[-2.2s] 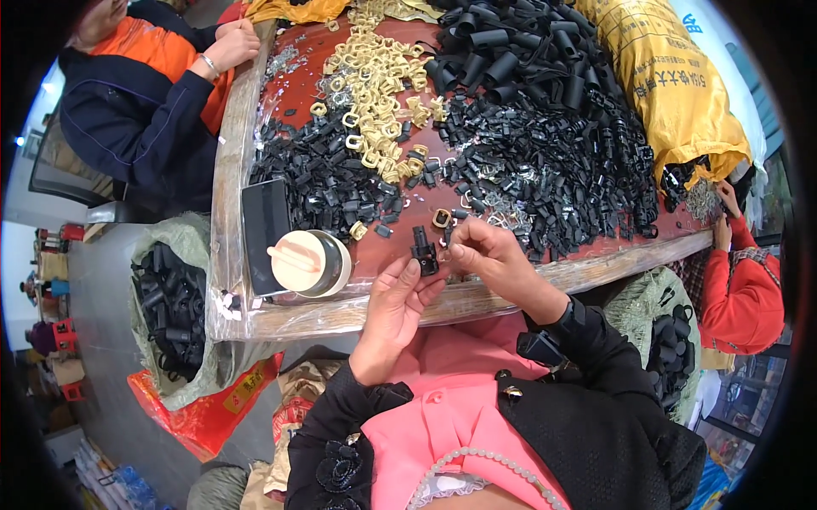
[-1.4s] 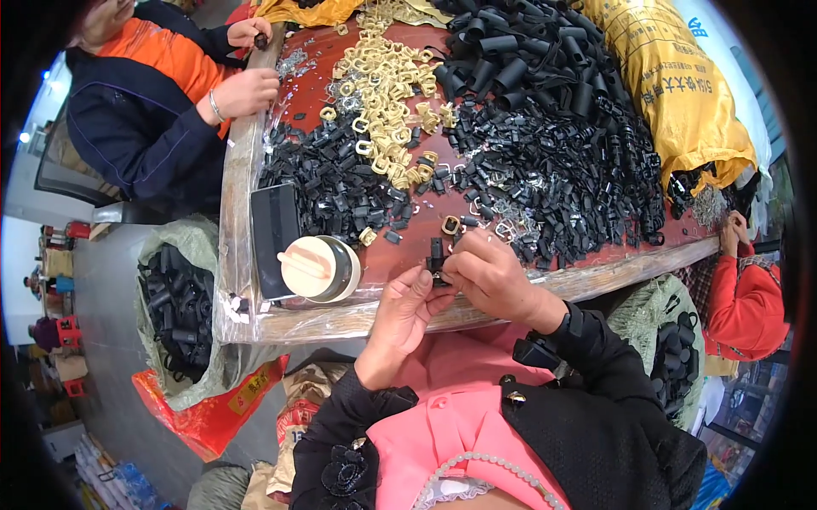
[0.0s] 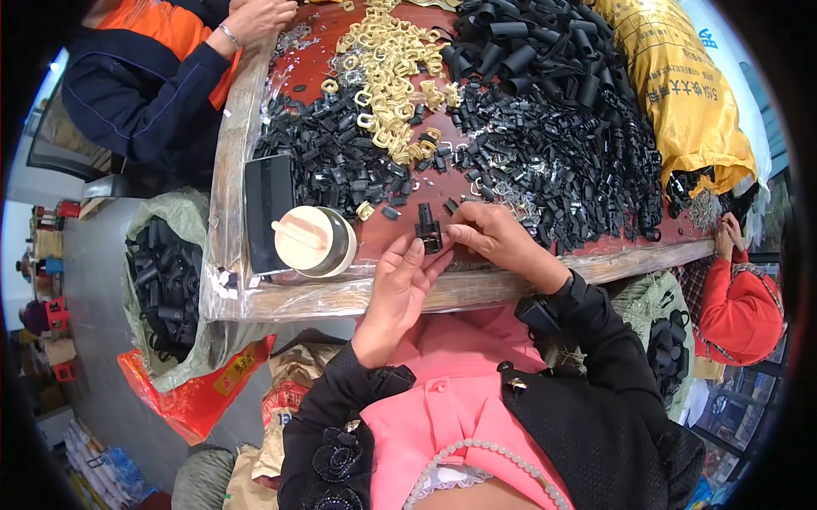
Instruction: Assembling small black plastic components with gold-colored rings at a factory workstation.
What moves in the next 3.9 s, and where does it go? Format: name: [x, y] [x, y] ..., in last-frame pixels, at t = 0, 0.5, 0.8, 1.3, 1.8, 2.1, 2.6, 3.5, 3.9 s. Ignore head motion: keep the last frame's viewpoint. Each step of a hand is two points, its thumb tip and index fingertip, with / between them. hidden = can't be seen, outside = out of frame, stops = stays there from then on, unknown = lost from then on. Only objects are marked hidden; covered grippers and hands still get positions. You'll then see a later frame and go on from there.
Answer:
black plastic stemmed core: [428, 229] [431, 233] [431, 233] [452, 254] [457, 276] [446, 241] [431, 219] [455, 235] [452, 244]
gold plastic ring clip: [454, 222] [456, 240] [457, 247] [467, 251] [467, 273] [442, 248] [434, 228] [447, 241] [447, 249]
small black plastic button: hidden hidden hidden hidden hidden hidden [456, 220] [453, 243] [448, 250]
left hand: [415, 242]/[430, 231] [416, 246]/[434, 233] [416, 245]/[435, 236] [435, 248]/[453, 248] [450, 261]/[462, 270] [431, 250]/[447, 247] [425, 236]/[433, 221] [439, 245]/[456, 247] [435, 251]/[451, 252]
right hand: [452, 233]/[457, 227] [450, 257]/[452, 230] [458, 265]/[458, 235] [483, 258]/[476, 237] [483, 278]/[469, 259] [465, 222]/[462, 204] [464, 224]/[466, 223] [452, 259]/[456, 234] [529, 106]/[524, 91]

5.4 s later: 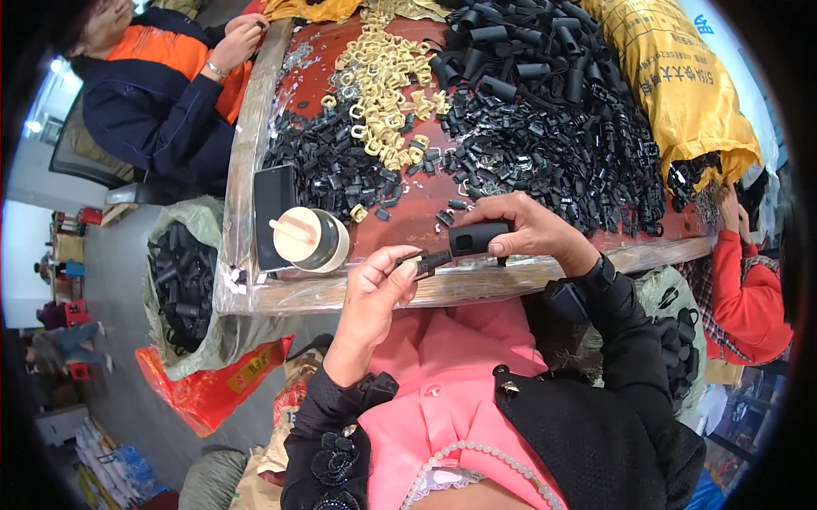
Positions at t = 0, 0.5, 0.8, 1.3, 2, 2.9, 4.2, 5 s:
black plastic stemmed core: [429, 263] [424, 262] [418, 272] [417, 276] [405, 258] [407, 248] hidden hidden
gold plastic ring clip: [414, 265] [408, 267] [414, 271] [410, 266] [405, 258] [407, 248] hidden hidden
black cylindrical handle shell: [479, 238] [475, 241] [462, 264] [447, 277] [432, 270] [434, 267] [465, 273] [688, 368]
left hand: [411, 265]/[419, 251] [404, 265]/[409, 251] [416, 273]/[420, 256] [420, 274]/[424, 261] [421, 277]/[381, 223] [415, 271]/[401, 229] [468, 280]/[453, 236] [499, 313]/[503, 276]
right hand: [492, 258]/[465, 227] [489, 262]/[463, 231] [486, 291]/[454, 252] [456, 283]/[445, 263] [445, 284]/[429, 244] [473, 261]/[406, 225] [464, 286]/[460, 247] [686, 370]/[697, 362]

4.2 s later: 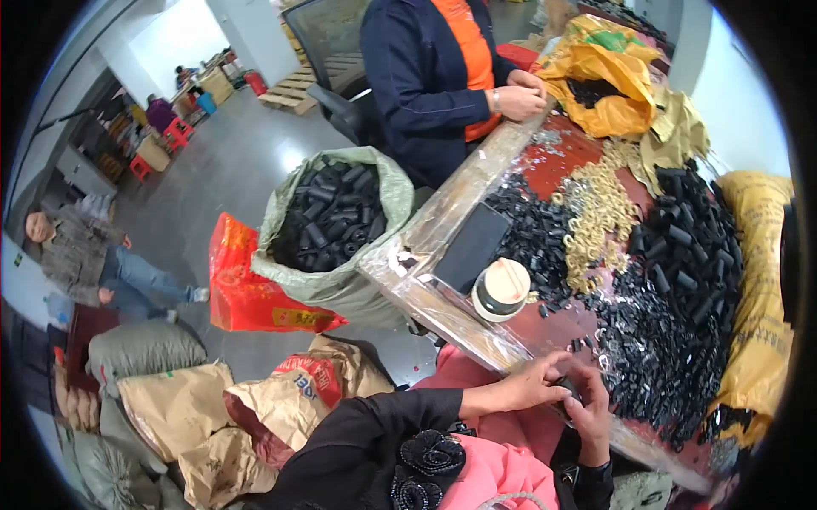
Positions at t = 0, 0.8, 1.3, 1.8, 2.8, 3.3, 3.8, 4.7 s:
black cylindrical handle shell: [566, 389] outside hidden hidden hidden hidden hidden hidden
left hand: [565, 395]/[571, 359] [563, 430]/[580, 408] [557, 405]/[569, 384] [564, 403]/[576, 378] [546, 370]/[554, 351] [559, 367]/[560, 358] [562, 361]/[559, 355] [548, 348]/[549, 350]
right hand: [565, 396]/[576, 369] outside [693, 404]/[703, 398] [665, 384]/[669, 389] [596, 314]/[597, 315] [568, 354]/[569, 351] [572, 355]/[570, 353] [554, 365]/[550, 370]

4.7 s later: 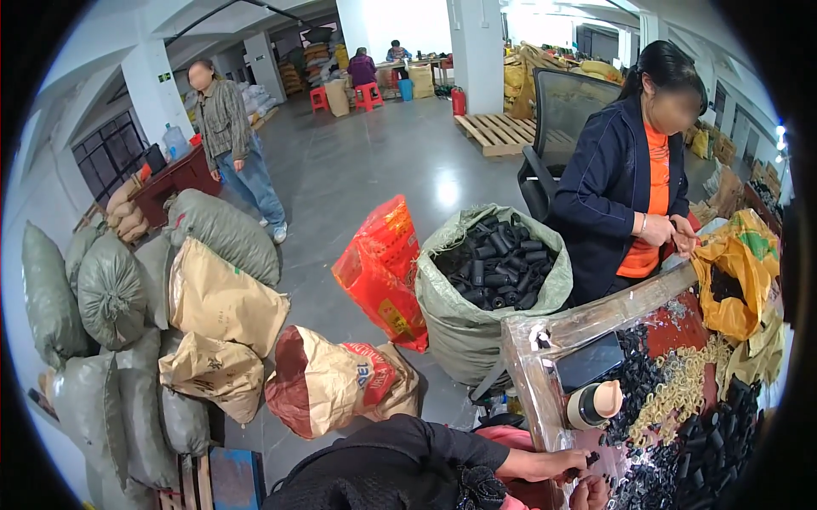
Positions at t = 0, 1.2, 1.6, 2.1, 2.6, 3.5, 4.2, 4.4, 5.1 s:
black plastic stemmed core: [587, 462] [580, 485] [582, 485] [585, 483] [585, 482] [581, 490] [585, 487] stops
left hand: [588, 468]/[586, 471] [575, 489]/[567, 500] [577, 488]/[573, 496] [578, 486]/[577, 494] [578, 485]/[575, 494] [575, 493]/[574, 499] [581, 484]/[581, 491] [584, 481]/[582, 488] [584, 476]/[583, 484]
right hand: [588, 481]/[582, 483] [570, 498]/[573, 492] [571, 498]/[574, 491] [575, 495]/[579, 487] [575, 494]/[579, 488] [575, 496]/[576, 495] [586, 498]/[591, 496] [617, 505]/[626, 501] [622, 508]/[625, 509]

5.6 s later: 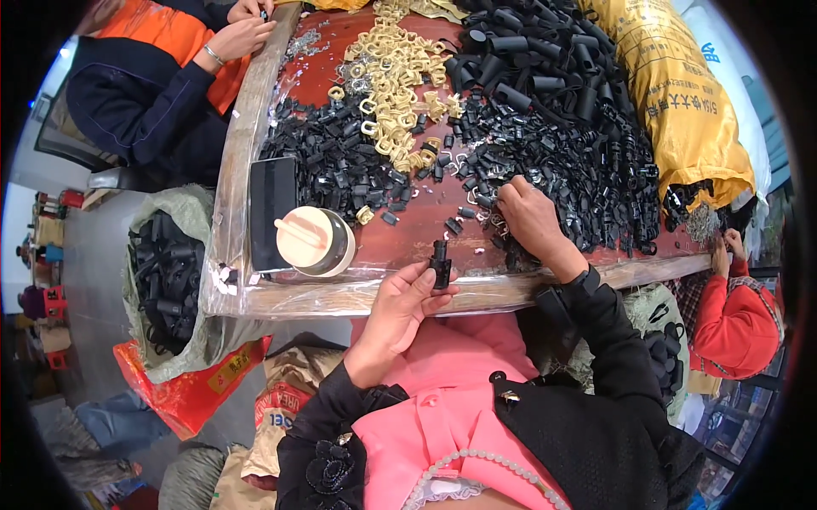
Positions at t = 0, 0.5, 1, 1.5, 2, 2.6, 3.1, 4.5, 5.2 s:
black plastic stemmed core: [440, 265] [442, 261] [445, 248] [447, 246] [457, 243] [460, 241] [476, 251] [451, 251] [452, 252]
left hand: [427, 271]/[443, 265] [431, 270]/[444, 261] [433, 259]/[446, 246] [435, 259]/[450, 245] [438, 245]/[455, 236] [450, 250]/[465, 239] [468, 259]/[480, 239] [435, 258]/[451, 250] [442, 263]/[455, 251]
right hand: [504, 201]/[507, 196] [514, 197]/[519, 196] [473, 245]/[480, 250] [470, 254]/[473, 258] [476, 249]/[477, 253] [477, 239]/[470, 245] [493, 248]/[489, 246] [463, 257]/[466, 251] [462, 269]/[471, 261]

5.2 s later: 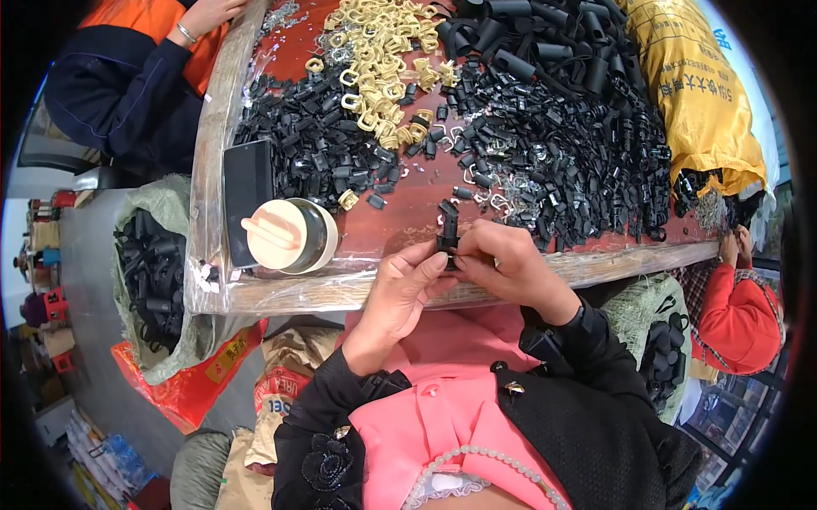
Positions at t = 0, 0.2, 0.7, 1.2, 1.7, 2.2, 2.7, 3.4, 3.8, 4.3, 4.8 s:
black plastic stemmed core: [448, 242] [449, 246] [438, 245] [427, 230] [447, 242] [448, 241] [449, 248] [445, 237] [446, 230] [447, 233] [455, 255]
gold plastic ring clip: hidden hidden hidden [461, 193] [451, 256] [450, 248] [448, 255] [445, 245] [447, 240] [444, 239] [449, 262]
small black plastic button: hidden hidden hidden hidden hidden hidden hidden [493, 178] [463, 218] [452, 240] [452, 262]
left hand: [437, 255]/[452, 241] [434, 264]/[444, 241] [430, 261]/[435, 237] [422, 249]/[429, 227] [436, 265]/[444, 245] [436, 259]/[443, 247] [438, 258]/[448, 248] [435, 249]/[445, 239] [437, 246]/[447, 231] [435, 247]/[446, 234] [437, 261]/[452, 260]
right hand: [459, 263]/[470, 254] [462, 268]/[471, 254] [431, 140]/[427, 128] [465, 188]/[468, 201] [457, 248]/[464, 244] [455, 244]/[466, 244] [512, 175]/[515, 162] [497, 182]/[485, 166] [474, 219]/[459, 197] [456, 254]/[455, 228] [502, 163]/[503, 148]

